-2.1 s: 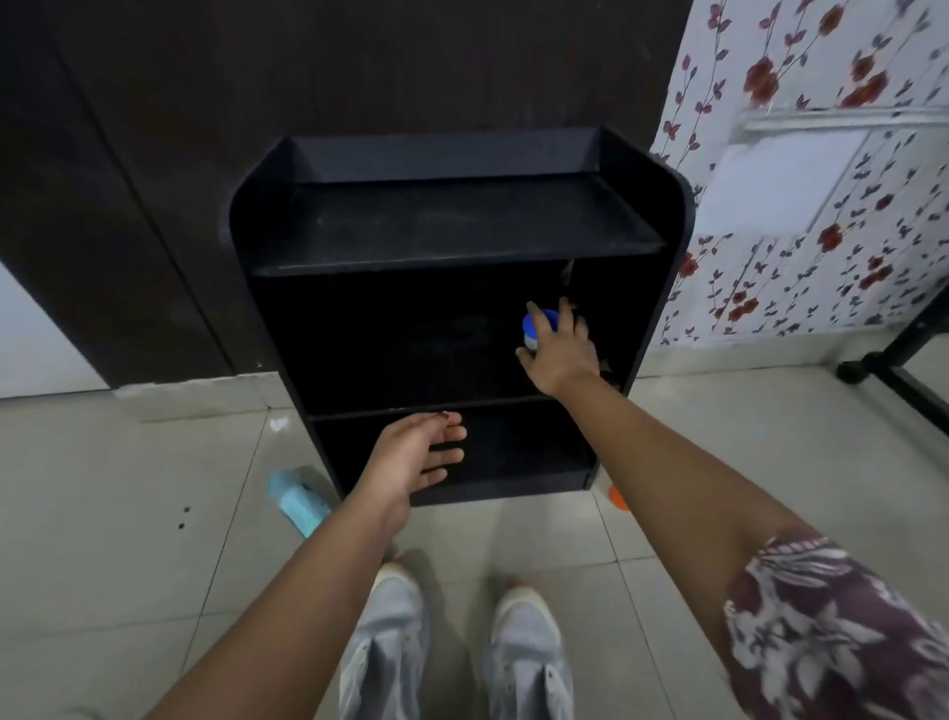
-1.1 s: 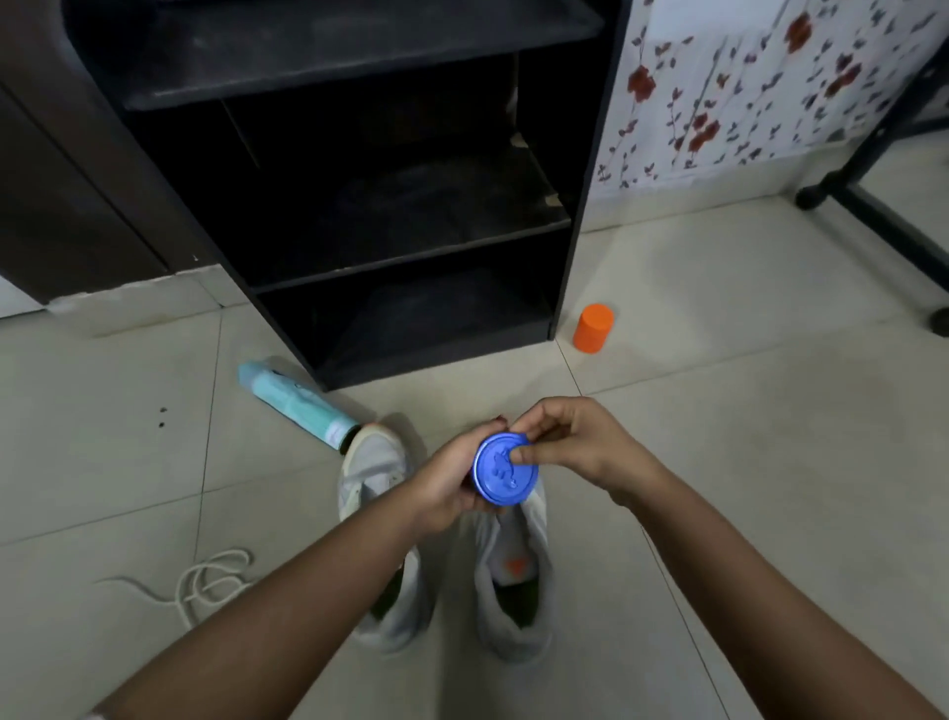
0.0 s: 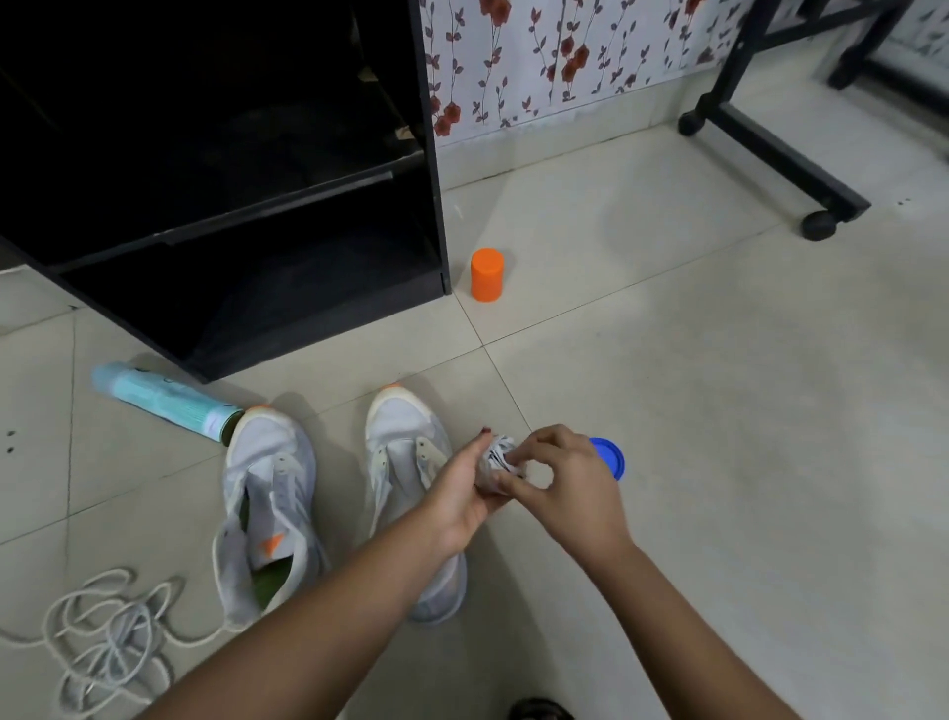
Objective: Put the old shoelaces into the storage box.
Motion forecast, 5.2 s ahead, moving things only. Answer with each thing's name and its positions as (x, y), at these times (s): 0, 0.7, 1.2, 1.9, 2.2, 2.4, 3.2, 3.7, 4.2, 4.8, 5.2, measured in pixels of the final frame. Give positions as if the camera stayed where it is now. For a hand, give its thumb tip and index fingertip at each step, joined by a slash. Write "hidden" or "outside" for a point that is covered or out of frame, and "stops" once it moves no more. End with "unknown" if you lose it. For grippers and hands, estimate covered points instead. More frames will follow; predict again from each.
small clear plastic storage box: (500, 465) (498, 456) (516, 463) (516, 463) (516, 463) (516, 463) (516, 463) (516, 463) (516, 463) (527, 457) (530, 439)
bunch of old white shoelaces: (107, 638) (107, 638) (107, 638) (140, 616) (157, 608) (179, 593) (363, 425) (445, 442) (595, 454) (598, 438) (602, 420)
flat white shoelace: (501, 457) (577, 518) (563, 511) stops
left hand: (495, 433)/(514, 447) (487, 424)/(491, 436) (472, 446)/(481, 430) (138, 643)/(88, 631) (146, 638)/(79, 647) (149, 619)/(136, 618) (307, 448)/(336, 445) (434, 447)/(463, 441) (488, 426)/(489, 423) (524, 482)/(529, 417) (539, 476)/(532, 418)
right hand: (495, 471)/(504, 458) (594, 528)/(596, 502) (539, 455)/(534, 448) (167, 592)/(168, 580) (173, 600)/(180, 585) (153, 616)/(112, 560) (365, 324)/(350, 384) (444, 416)/(429, 426) (582, 421)/(593, 432) (562, 416)/(565, 441) (581, 391)/(586, 415)

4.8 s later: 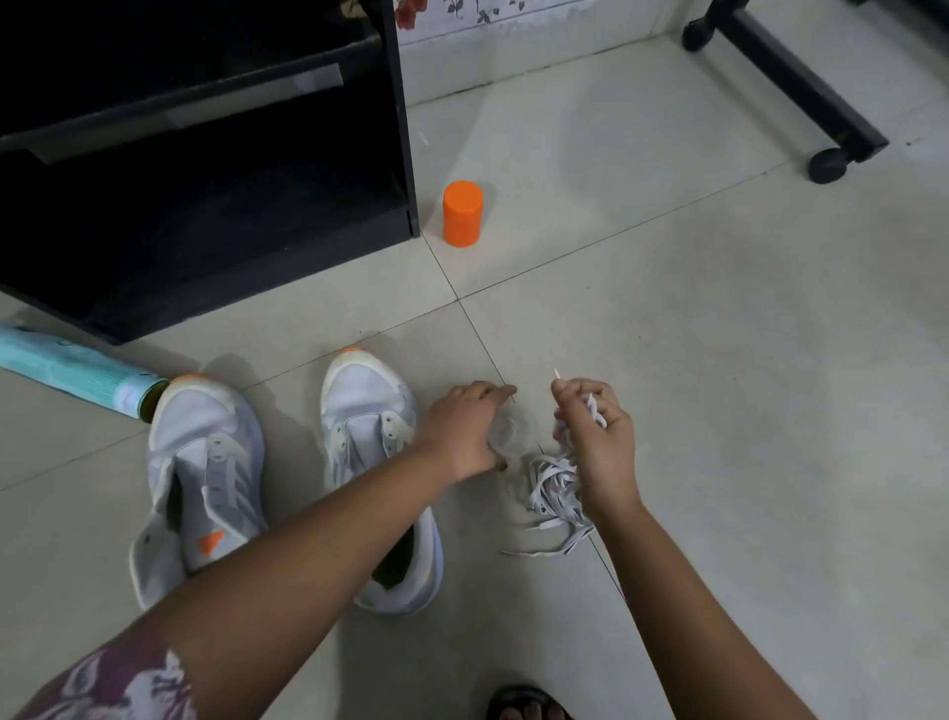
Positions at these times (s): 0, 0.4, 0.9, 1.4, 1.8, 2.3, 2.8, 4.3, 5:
small clear plastic storage box: (510, 430) (516, 415) (501, 413) (482, 427) (506, 427) (482, 426) (477, 419) (431, 381) (251, 13)
round blue lid: (594, 434) (594, 434) (594, 434) (594, 434) (594, 434) (594, 434) (555, 396) (433, 369) outside
bunch of old white shoelaces: (590, 410) (598, 392) (573, 411) (550, 409) (518, 412) (484, 422) (477, 416) hidden hidden
left hand: (506, 458)/(512, 384) (525, 455)/(517, 389) (473, 411)/(492, 384) (467, 425)/(494, 399) (504, 413)/(524, 403) (486, 419)/(490, 410) (476, 413)/(481, 409) (399, 302)/(410, 359) (154, 136)/(192, 140)
right hand: (554, 389)/(557, 419) (579, 361)/(584, 391) (598, 336)/(570, 360) (565, 366)/(559, 365) (528, 399)/(525, 395) (514, 426)/(527, 381) (550, 390)/(553, 379) (443, 314)/(429, 360) (227, 27)/outside

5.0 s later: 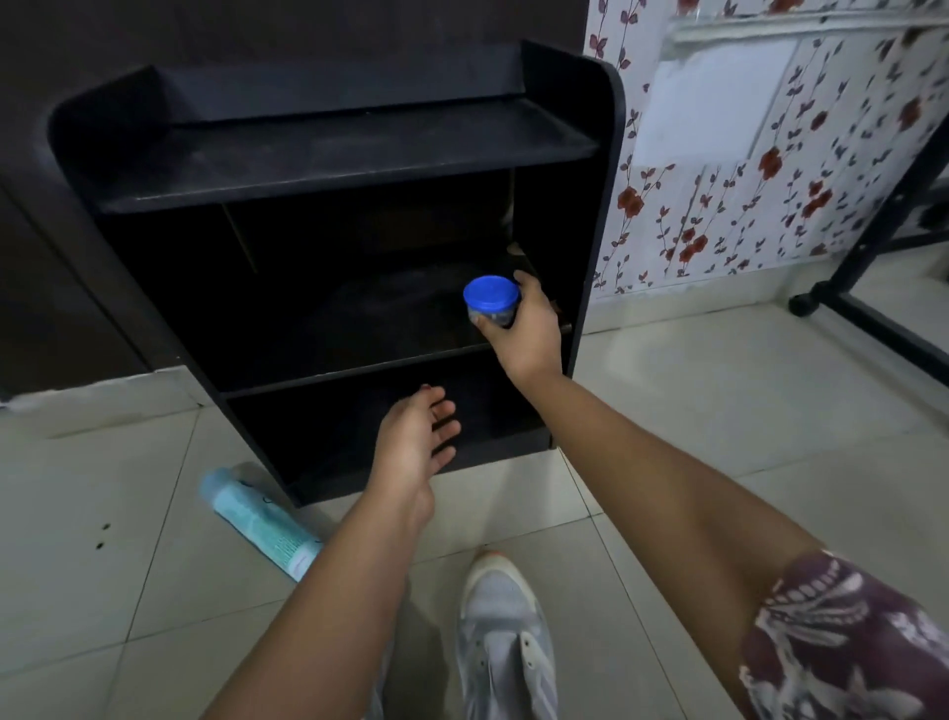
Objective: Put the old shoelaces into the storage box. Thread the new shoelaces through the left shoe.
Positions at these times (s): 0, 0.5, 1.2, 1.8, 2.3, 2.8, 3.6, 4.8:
flat white shoelace: outside outside outside outside outside outside (316, 704) outside
left hand: (427, 386)/(446, 388) (528, 533)/(543, 537) outside (755, 618)/(792, 661) (520, 510)/(543, 545) (503, 680)/(484, 678) (266, 609)/(305, 613) (431, 624)/(470, 655)
right hand: (474, 317)/(515, 275) (577, 550)/(565, 532) outside outside/(778, 607) outside outside/(600, 704) outside (447, 682)/outside

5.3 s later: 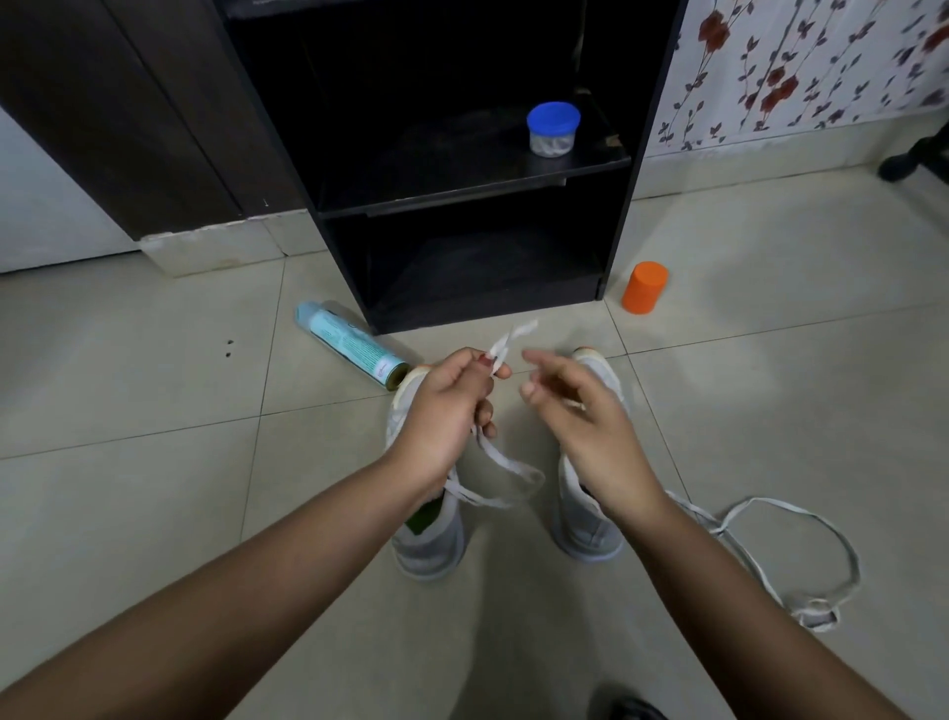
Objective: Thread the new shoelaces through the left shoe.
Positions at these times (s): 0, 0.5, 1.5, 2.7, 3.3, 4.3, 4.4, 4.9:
flat white shoelace: (494, 445) (528, 424) (472, 492) (498, 465) (530, 354) (484, 381) (473, 376) (524, 397)
white left sneaker: (424, 490) (424, 490) (424, 490) (424, 490) (424, 490) (425, 470) (425, 473) (441, 535)
left hand: (485, 358)/(506, 376) (525, 407)/(546, 433) (521, 398)/(528, 397) (519, 394)/(521, 418) (466, 321)/(448, 345) (439, 381)/(415, 363) (456, 432)/(430, 448) (467, 536)/(454, 552)
right hand: (518, 390)/(512, 364) (541, 357)/(498, 364) (543, 398)/(527, 377) (568, 370)/(554, 366) (640, 366)/(635, 363) (555, 360)/(544, 362) (523, 385)/(503, 383) (489, 488)/(487, 468)

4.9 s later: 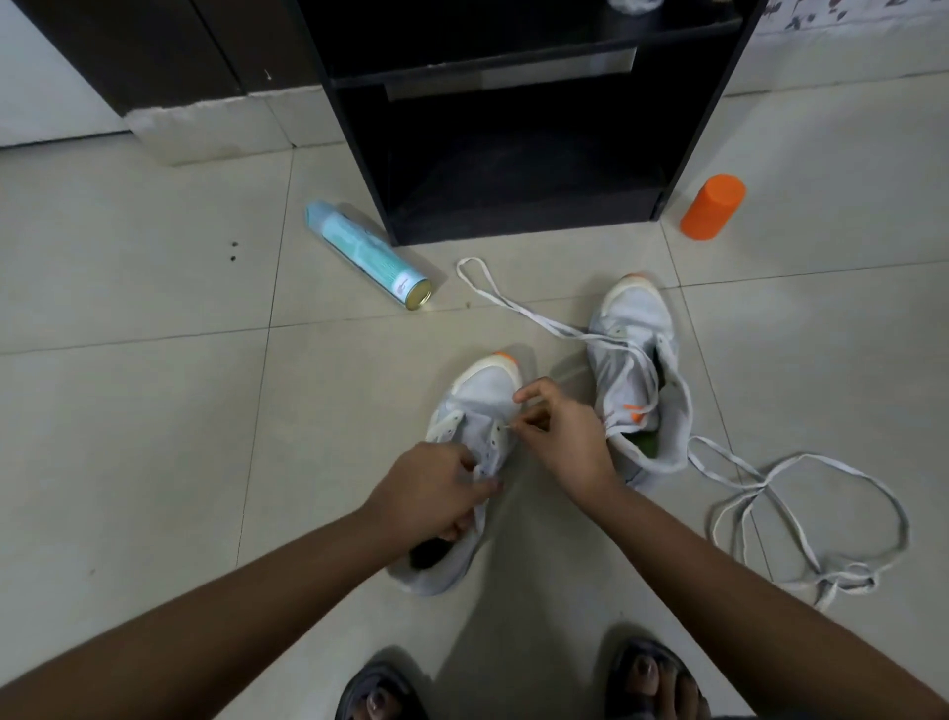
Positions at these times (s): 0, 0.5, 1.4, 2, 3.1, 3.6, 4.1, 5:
flat white shoelace: (564, 328) (553, 327) (553, 328) (533, 320) (444, 331) (443, 333) (428, 334) (456, 385)
white left sneaker: (460, 468) (455, 476) (451, 479) (443, 493) (486, 491) (489, 465) (497, 474) (493, 457)
left hand: (491, 474)/(475, 489) (483, 421)/(482, 423) (448, 461)/(432, 436) (437, 438)/(432, 436) (442, 464)/(450, 449) (452, 450)/(457, 437) (412, 334)/(435, 335) (436, 466)/(452, 389)
right hand: (516, 425)/(515, 404) (504, 428)/(515, 403) (495, 399)/(485, 394) (442, 408)/(431, 414) (462, 420)/(462, 418) (465, 424)/(473, 424) (486, 428)/(489, 434) (560, 353)/(575, 365)

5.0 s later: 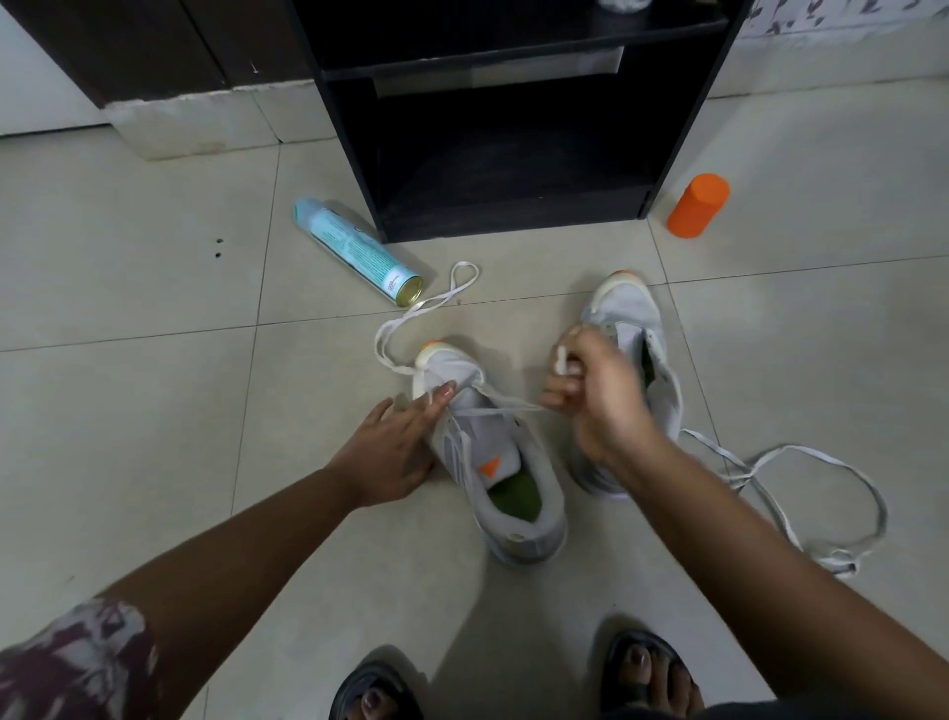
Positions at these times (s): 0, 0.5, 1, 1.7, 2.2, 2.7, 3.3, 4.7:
flat white shoelace: (452, 379) (501, 427) (465, 351) (545, 467) (477, 391) (481, 409) (520, 480) outside
white left sneaker: (486, 453) (484, 452) (477, 451) (487, 441) (492, 442) (477, 445) (483, 444) (475, 421)
left hand: (430, 463)/(445, 385) (422, 445)/(426, 402) (413, 433)/(449, 374) (392, 414)/(438, 353) (480, 417)/(445, 383) (457, 410)/(463, 398) (463, 410)/(477, 379) outside
right hand: (556, 346)/(571, 357) (599, 413)/(603, 410) (521, 432)/(514, 427) (573, 474)/(633, 500) (486, 427)/(496, 402) (504, 442)/(497, 411) (509, 428)/(515, 396) outside

